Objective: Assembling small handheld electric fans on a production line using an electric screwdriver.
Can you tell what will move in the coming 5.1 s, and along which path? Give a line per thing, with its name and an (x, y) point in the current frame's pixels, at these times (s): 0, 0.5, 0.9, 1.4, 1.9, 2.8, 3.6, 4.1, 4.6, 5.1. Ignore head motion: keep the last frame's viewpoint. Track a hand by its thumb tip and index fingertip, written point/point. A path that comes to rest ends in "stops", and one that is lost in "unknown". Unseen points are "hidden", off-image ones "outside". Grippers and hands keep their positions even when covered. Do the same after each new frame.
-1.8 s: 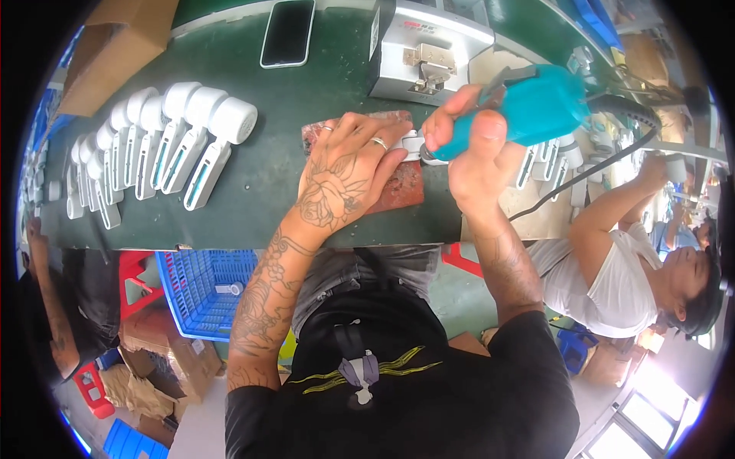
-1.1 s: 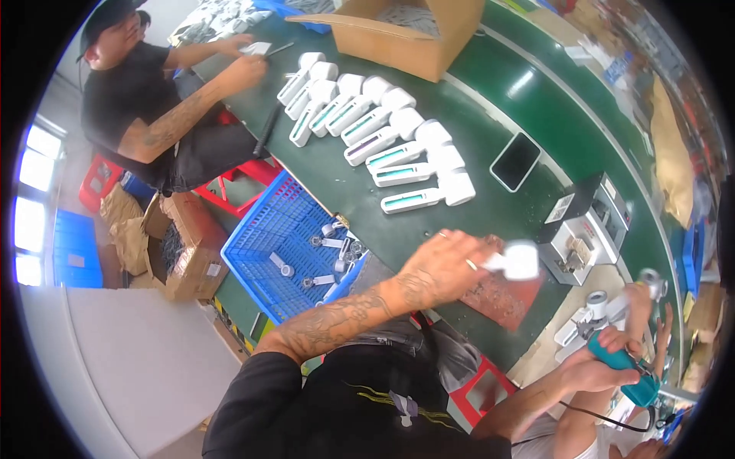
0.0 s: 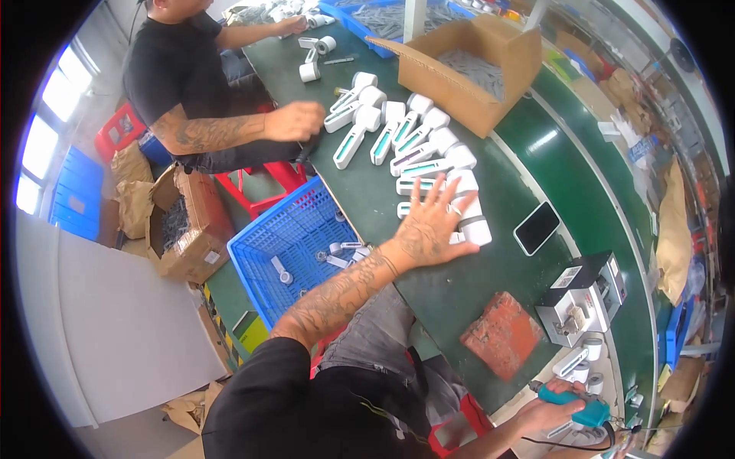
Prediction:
teal electric screwdriver: (574, 405) (574, 401) (571, 407) (572, 412) (571, 415) (571, 419) (566, 403) (527, 450) outside (556, 447)
white handheld fan with purple stripe: (462, 236) (462, 236) (462, 236) (462, 236) (462, 236) (451, 212) (434, 174) stops
white handheld fan with teal stripe: (441, 209) (441, 209) (441, 209) (441, 209) (441, 209) (437, 189) (416, 156) (416, 159) stops
white handheld fan with teal stripe: (436, 184) (436, 184) (436, 184) (436, 184) (436, 184) (433, 169) (406, 139) hidden hidden hidden
white handheld fan with teal stripe: (438, 163) (438, 163) (438, 163) (438, 163) (438, 163) (427, 150) (398, 124) hidden hidden hidden
white handheld fan with purple stripe: (423, 151) (423, 151) (423, 151) (412, 151) (383, 131) (370, 132) stops
white handheld fan with teal stripe: (421, 130) (421, 130) (421, 130) (417, 129) (396, 113) (389, 111) (389, 111) hidden hidden hidden
white handheld fan with teal stripe: (410, 119) (410, 119) (410, 119) (406, 115) (387, 101) (382, 99) (382, 99) hidden hidden hidden
white handheld fan with teal stripe: (387, 132) (387, 132) (387, 132) (377, 122) (357, 105) (353, 105) (353, 105) hidden hidden hidden
white handheld fan with teal stripe: (357, 135) (357, 135) (348, 105) (332, 104) (332, 104) (332, 104) (332, 104) hidden hidden hidden
white handheld fan: (354, 109) (356, 103) (350, 88) (339, 80) (339, 80) (339, 80) (339, 80) hidden hidden hidden
white handheld fan: (351, 92) (351, 92) (346, 77) (337, 71) (337, 71) (337, 71) (337, 71) hidden hidden hidden
left hand: (467, 241)/(470, 192) (377, 120)/(347, 97) (373, 107)/(355, 87) (416, 148)/(404, 116) (387, 128)/(372, 100) (448, 220)/(443, 168) (435, 181)/(420, 137) (517, 298)/(530, 260) (559, 393)/(565, 366) (547, 386)/(554, 372)
right hand: (585, 406)/(576, 383) (584, 402)/(575, 381) (582, 406)/(574, 385) (584, 410)/(576, 388) (582, 414)/(574, 393) (584, 422)/(575, 397) (576, 402)/(558, 385) (526, 440)/(522, 427) outside/(541, 445) (547, 448)/(554, 427)

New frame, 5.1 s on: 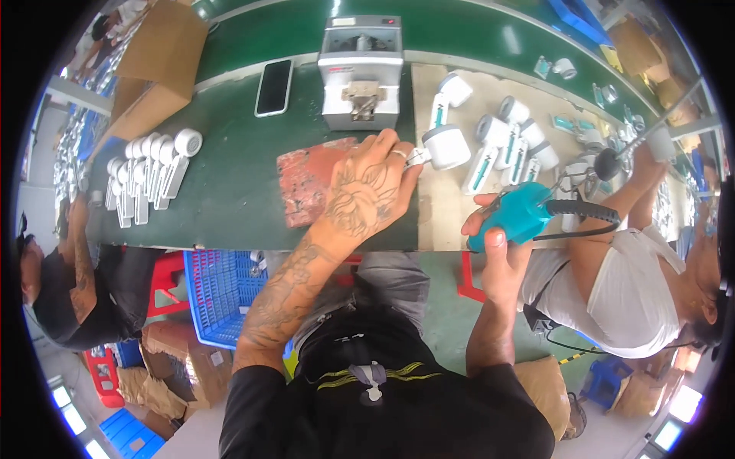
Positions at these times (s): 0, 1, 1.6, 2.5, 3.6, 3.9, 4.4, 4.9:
teal electric screwdriver: (513, 216) (390, 44) (388, 77) (398, 40) (396, 106) (402, 117) (473, 226) (493, 259)
white handheld fan with teal stripe: (423, 154) (361, 164) (360, 164) (363, 163) (360, 162) (358, 163) (187, 159) (193, 156)
left hand: (415, 169)/(405, 151) (356, 179)/(350, 151) (355, 175)/(353, 147) (349, 168)/(354, 146) (348, 166)/(350, 146) (345, 176)/(346, 155) (203, 167)/(192, 158) (456, 123)/(447, 113)
right hand: (490, 229)/(487, 196) (362, 40)/(363, 51) (357, 73)/(354, 84) (371, 37)/(368, 48) (365, 110)/(365, 119) (391, 114)/(375, 119) (477, 247)/(444, 203) (476, 284)/(453, 231)

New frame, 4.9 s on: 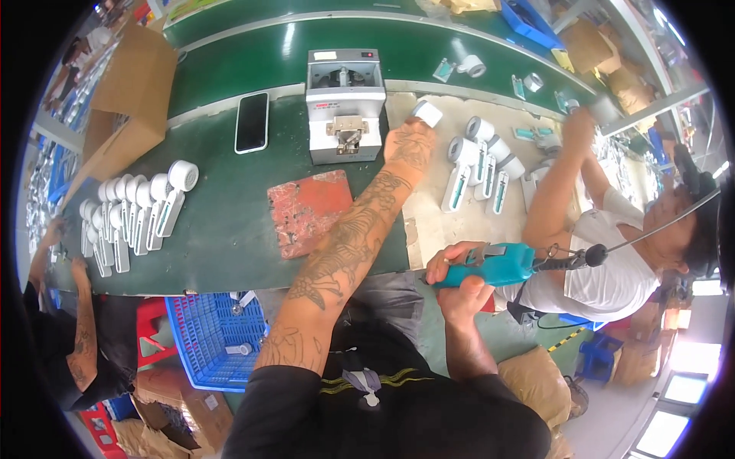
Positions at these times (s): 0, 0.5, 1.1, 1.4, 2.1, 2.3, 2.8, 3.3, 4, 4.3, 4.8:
teal electric screwdriver: (488, 266) (479, 236) (386, 87) (379, 89) (383, 126) (382, 125) (382, 84) (398, 131) (395, 148) (457, 219) (474, 259)
white handheld fan with teal stripe: (419, 124) (369, 200) (340, 196) (340, 194) (342, 196) (342, 196) (347, 196) (349, 193) (348, 197) (346, 208) (191, 197)
left hand: (429, 146)/(419, 138) (361, 209)/(355, 196) (343, 199)/(341, 185) (343, 198)/(341, 184) (344, 198)/(338, 186) (342, 197)/(338, 185) (342, 195)/(341, 185) (342, 194)/(341, 185) (343, 203)/(339, 185) (335, 230)/(328, 209) (351, 188)/(345, 164)
right hand: (481, 288)/(447, 248) (475, 253)/(442, 222) (363, 85)/(356, 89) (357, 92)/(352, 101) (357, 130)/(354, 139) (354, 128)/(351, 138) (358, 82)/(350, 90) (370, 129)/(360, 135) (367, 159)/(362, 159) (471, 230)/(426, 192) (452, 280)/(431, 243)

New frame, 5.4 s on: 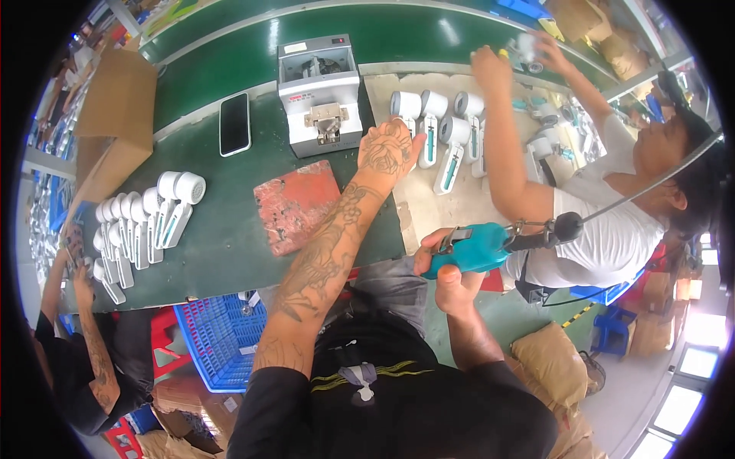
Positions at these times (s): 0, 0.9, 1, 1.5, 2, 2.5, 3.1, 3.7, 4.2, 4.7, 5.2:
teal electric screwdriver: (469, 251) (382, 78) (352, 66) (360, 89) (346, 108) (367, 79) (371, 100) (365, 128) (431, 171) (469, 227) (484, 247)
white handheld fan with teal stripe: (404, 122) (332, 186) (333, 188) (331, 186) (329, 188) (335, 185) (335, 185) (334, 187) (336, 206) (199, 208) (199, 208)
white handheld fan with teal stripe: (431, 126) (431, 126) (431, 126) (431, 126) (431, 126) (431, 126) (431, 126) (431, 126) (431, 126) (431, 126) (405, 125)
left hand: (423, 140)/(395, 130) (317, 189)/(319, 178) (321, 188)/(325, 178) (319, 186)/(322, 174) (320, 187)/(322, 178) (319, 186)/(325, 176) (319, 187)/(321, 176) (320, 187)/(322, 176) (319, 223)/(310, 206) (311, 187)/(296, 168) (420, 140)/(400, 124)
right hand: (445, 280)/(427, 237) (357, 71)/(339, 83) (328, 65)/(321, 77) (331, 88)/(323, 102) (320, 116)/(319, 129) (337, 77)/(328, 91) (342, 99)/(332, 111) (337, 137)/(336, 144) (460, 170)/(393, 154) (466, 249)/(429, 213) (478, 272)/(439, 230)

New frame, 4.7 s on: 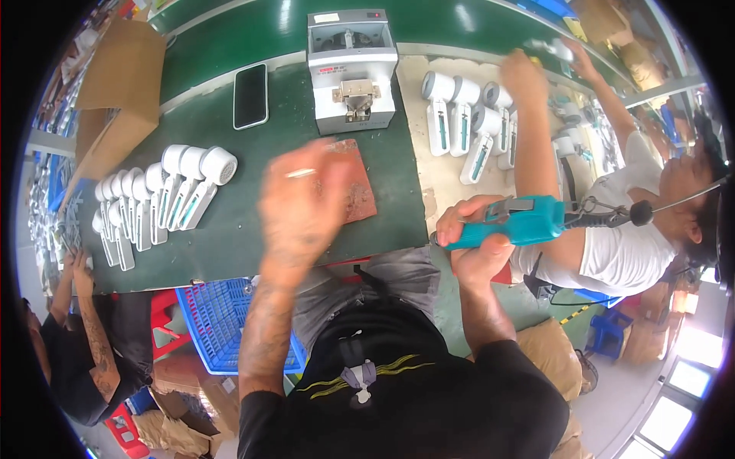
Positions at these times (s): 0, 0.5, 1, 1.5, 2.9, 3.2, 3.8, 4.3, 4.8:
teal electric screwdriver: (508, 225) (519, 246) (499, 169) (394, 53) (395, 90) (403, 47) (421, 97) (417, 117) (480, 162)
white handheld fan with teal stripe: (438, 111) (436, 110) (357, 171) (332, 176) (314, 173) (315, 178) (312, 179) (302, 180) (244, 261)
left hand: (337, 168)/(321, 146) (448, 127)/(427, 108) (359, 187)/(353, 173) (350, 172)/(354, 159) (349, 170)/(347, 159) (351, 170)/(348, 160) (351, 173)/(346, 158) (354, 174)/(350, 158) (343, 218)/(341, 200)
right hand: (507, 248)/(463, 205) (515, 272)/(471, 224) (499, 178)/(442, 145) (366, 51)/(358, 58) (365, 92)/(359, 107) (376, 44)/(360, 52) (397, 95)/(378, 102) (388, 126)/(378, 129) (512, 162)/(451, 144)

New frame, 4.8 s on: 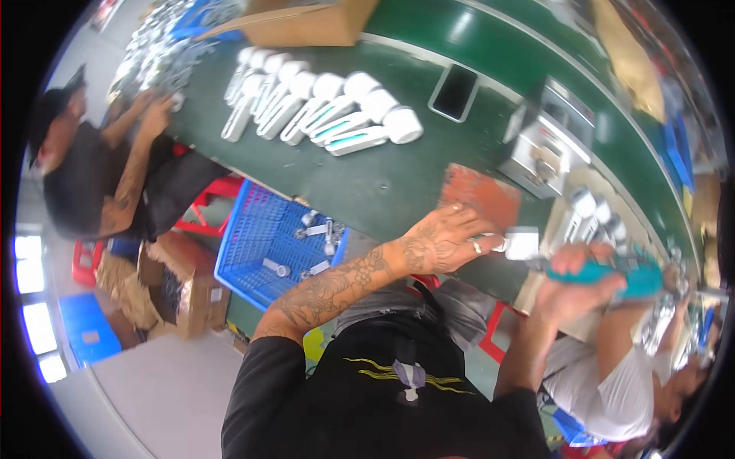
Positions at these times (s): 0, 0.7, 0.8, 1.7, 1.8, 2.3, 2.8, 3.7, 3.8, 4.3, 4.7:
teal electric screwdriver: (603, 272) (582, 316) (584, 318) (577, 312) (578, 310) (621, 214) (595, 151) (585, 179) (585, 175) (603, 152) (598, 199)
white handheld fan with teal stripe: (501, 243) (273, 108) (273, 108) (273, 108) (273, 108) (273, 108) (273, 108) hidden hidden hidden hidden
white handheld fan with teal stripe: (607, 227) (607, 227) (607, 227) (572, 229) (570, 234) (544, 224) (531, 211) stops
left hand: (480, 244)/(491, 231) (315, 84)/(310, 68) (473, 156)/(469, 135) (544, 228)/(553, 212) (524, 228)/(536, 207) (506, 215)/(512, 203) (507, 208)/(510, 200) stops
right hand: (621, 284)/(593, 247) (573, 328)/(554, 289) (575, 330)/(555, 291) (569, 323)/(556, 289) (567, 319)/(554, 285) (621, 206)/(592, 179) (581, 140)/(565, 141) (573, 166)/(553, 171) (575, 163)/(555, 167) (587, 137)/(571, 138) (589, 185)/(564, 178)

